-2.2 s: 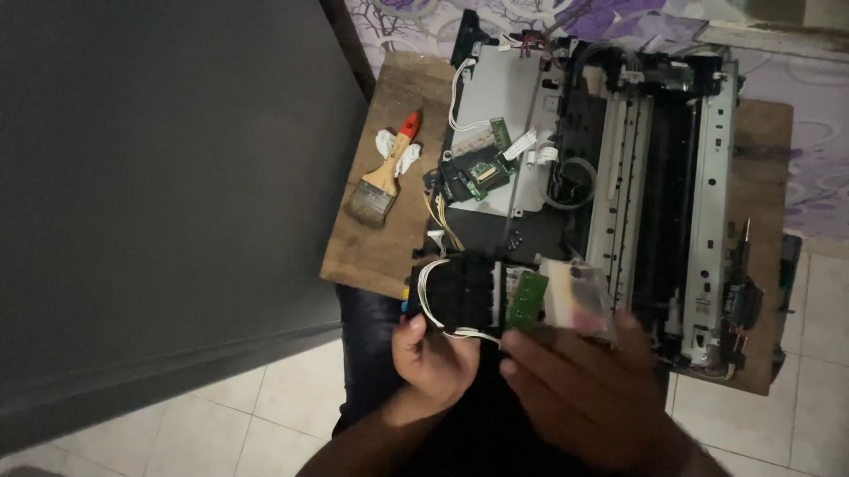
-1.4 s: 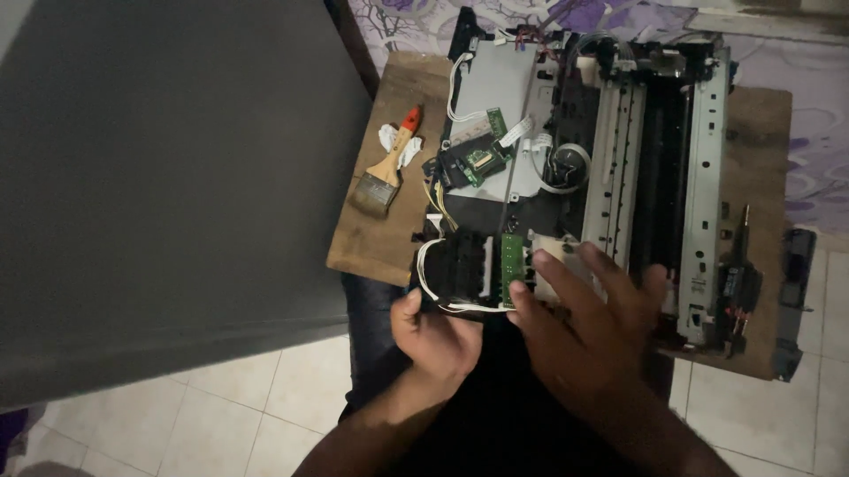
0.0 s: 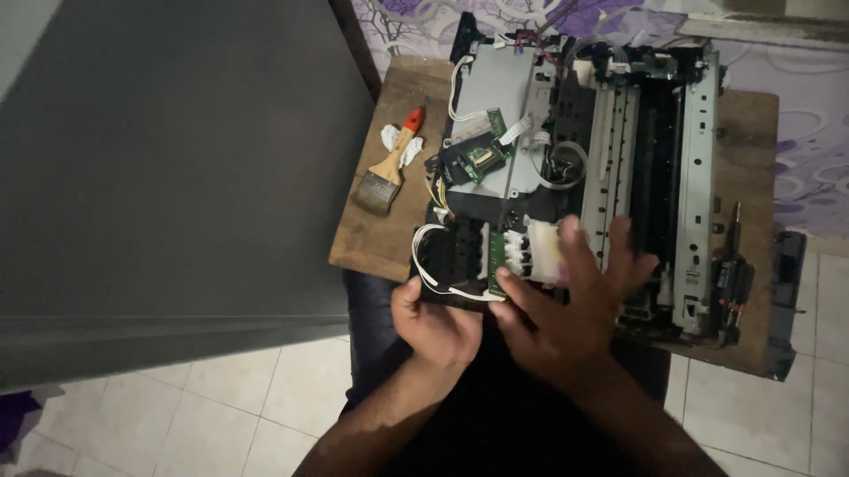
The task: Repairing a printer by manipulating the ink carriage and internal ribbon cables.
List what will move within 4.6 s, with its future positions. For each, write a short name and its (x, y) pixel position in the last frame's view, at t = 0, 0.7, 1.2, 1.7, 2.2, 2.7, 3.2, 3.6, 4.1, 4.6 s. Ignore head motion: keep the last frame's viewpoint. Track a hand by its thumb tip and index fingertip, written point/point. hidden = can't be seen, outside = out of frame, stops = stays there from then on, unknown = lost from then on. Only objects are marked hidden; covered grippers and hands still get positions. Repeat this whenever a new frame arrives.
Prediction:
left hand: (414, 278)/(435, 238) (414, 274)/(431, 230) (414, 273)/(436, 232) (417, 270)/(440, 229) (420, 263)/(454, 227) (423, 268)/(449, 237) (419, 272)/(447, 238) (421, 270)/(454, 241) (420, 268)/(455, 233) (421, 269)/(450, 240)
right hand: (503, 300)/(502, 276) (510, 279)/(511, 258) (494, 286)/(496, 265) (506, 281)/(505, 267) (519, 281)/(520, 265) (518, 286)/(518, 268) (506, 285)/(513, 282) (511, 282)/(518, 280) (514, 292)/(516, 286) (506, 293)/(519, 278)

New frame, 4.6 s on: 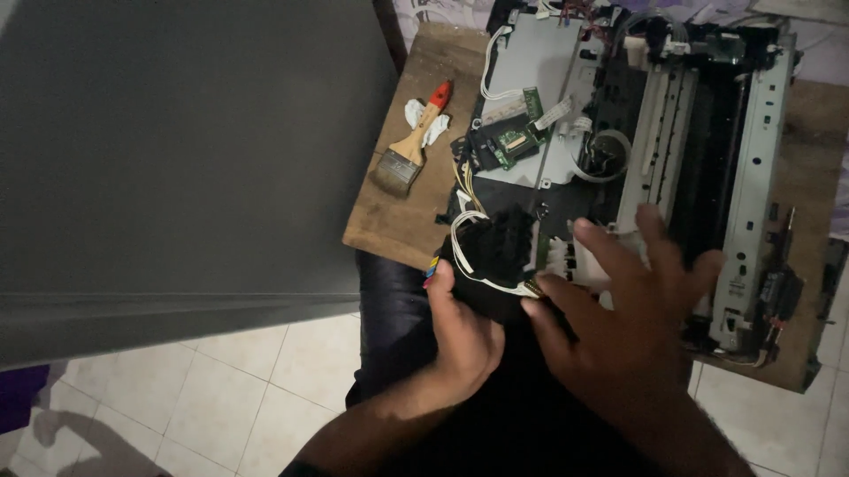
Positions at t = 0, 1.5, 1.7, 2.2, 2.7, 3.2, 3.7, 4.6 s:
black ink carriage assembly with coloured caps: (507, 256) (511, 266) (509, 264) (526, 278) (520, 277) (509, 284) stops
green circuit board with white ribbon cable: (515, 140) (515, 140) (515, 140) (515, 140) (515, 140) (508, 146) (500, 152) (505, 158)
left hand: (442, 263)/(475, 234) (449, 264)/(479, 217) (454, 265)/(471, 221) (458, 276)/(481, 236) (455, 289)/(480, 251) (444, 292)/(469, 249) (441, 288)/(467, 248) (439, 285)/(464, 245)
right hand: (534, 298)/(551, 285) (521, 361)/(554, 271) (518, 375)/(547, 277) (614, 281)/(635, 212) (649, 258)/(657, 214) (504, 183)/(457, 162) (477, 175)/(461, 163) (482, 184)/(471, 182)

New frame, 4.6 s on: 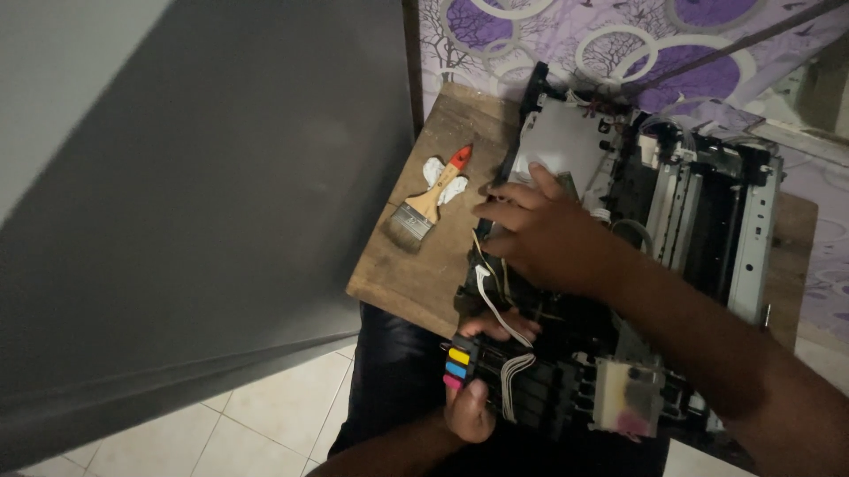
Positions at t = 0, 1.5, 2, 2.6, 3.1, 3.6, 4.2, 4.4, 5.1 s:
black ink carriage assembly with coloured caps: (549, 388) (553, 383) (546, 356) (535, 346) (532, 343) (528, 341) (525, 338) stops
green circuit board with white ribbon cable: (528, 236) (542, 265) stops
left hand: (479, 381)/(503, 338) (474, 364)/(501, 330) (474, 339)/(510, 311) (469, 327)/(499, 303) (469, 323)/(503, 305) (467, 326)/(500, 305) (466, 324)/(491, 312) (468, 325)/(500, 301) (466, 325)/(491, 309)
right hand: (505, 260)/(493, 256) (634, 313)/(631, 299) (608, 384)/(598, 379) (594, 376)/(581, 376) (589, 370)/(584, 377) (584, 381)/(578, 379) (583, 382)/(571, 369) (579, 378)/(573, 368) (578, 377)/(576, 356)

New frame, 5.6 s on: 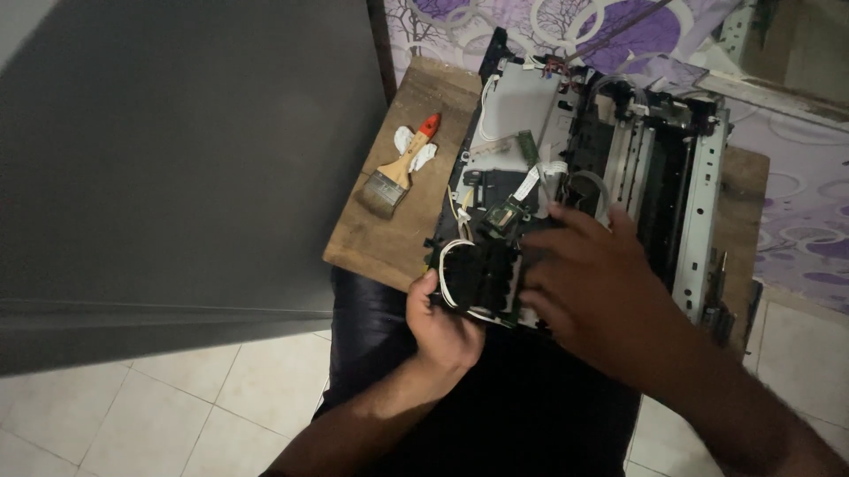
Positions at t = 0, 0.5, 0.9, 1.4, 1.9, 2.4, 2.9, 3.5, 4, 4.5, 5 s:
black ink carriage assembly with coloured caps: (486, 280) (488, 279) (502, 287) (505, 285) (501, 287) (509, 285) (512, 291) (513, 295) (505, 302) (503, 309) (506, 313)
black and red screwdriver: (716, 314) (716, 314) (716, 314) (717, 325) (821, 368) (735, 415) (703, 400) (676, 432) (655, 397) (655, 391) (656, 360)
left hand: (431, 273)/(460, 257) (434, 272)/(456, 248) (426, 275)/(439, 256) (429, 273)/(446, 247) (426, 275)/(439, 252) (429, 270)/(441, 264) (432, 273)/(453, 246) (434, 276)/(454, 248) (438, 286)/(460, 259) (441, 296)/(464, 266) (444, 301)/(464, 268)
right hand: (529, 306)/(526, 290) (533, 304)/(531, 286) (826, 282)/(835, 268) (723, 314)/(723, 310) outside/(817, 323) (713, 431)/(725, 308) (728, 372)/(674, 354) (666, 446)/(598, 376) (638, 411)/(573, 349) (644, 408)/(576, 352) (650, 408)/(630, 365)

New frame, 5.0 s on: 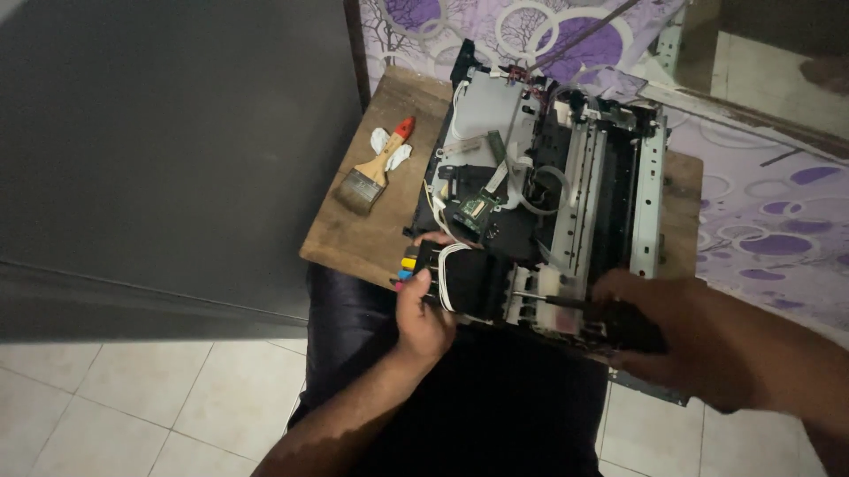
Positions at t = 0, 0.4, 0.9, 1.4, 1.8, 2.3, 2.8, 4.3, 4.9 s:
black and red screwdriver: (621, 322) (734, 334) (738, 379) (649, 349) (628, 354) (627, 353) (620, 342) (614, 308) (614, 311)
left hand: (429, 275)/(446, 245) (416, 269)/(429, 240) (409, 265)/(426, 234) (408, 264)/(426, 235) (412, 266)/(427, 236) (418, 267)/(431, 238) (418, 267)/(435, 240) stops
right hand: (619, 365)/(599, 329) (756, 312)/(700, 276) (703, 375)/(753, 285) (629, 362)/(584, 290) (616, 356)/(541, 305) (616, 356)/(540, 307) (616, 355)/(543, 290) (624, 337)/(635, 321) (622, 359)/(626, 314)

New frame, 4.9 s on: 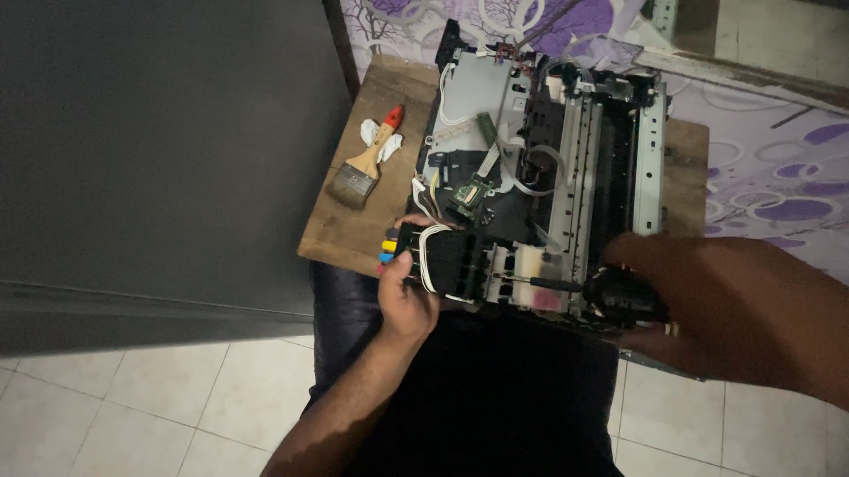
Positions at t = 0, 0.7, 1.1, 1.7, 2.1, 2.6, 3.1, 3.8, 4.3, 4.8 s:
black and red screwdriver: (613, 293) (613, 289) (615, 296) (611, 297) (614, 301) (601, 297) (601, 316) (592, 319) (600, 303) (594, 322)
right hand: (622, 341)/(626, 295) (631, 326)/(630, 285) (636, 339)/(635, 280) (629, 338)/(622, 300) (620, 320)/(648, 323) (650, 328)/(577, 294) (606, 337)/(554, 289) (616, 330)/(554, 292) (650, 339)/(552, 291) (597, 333)/(552, 298)

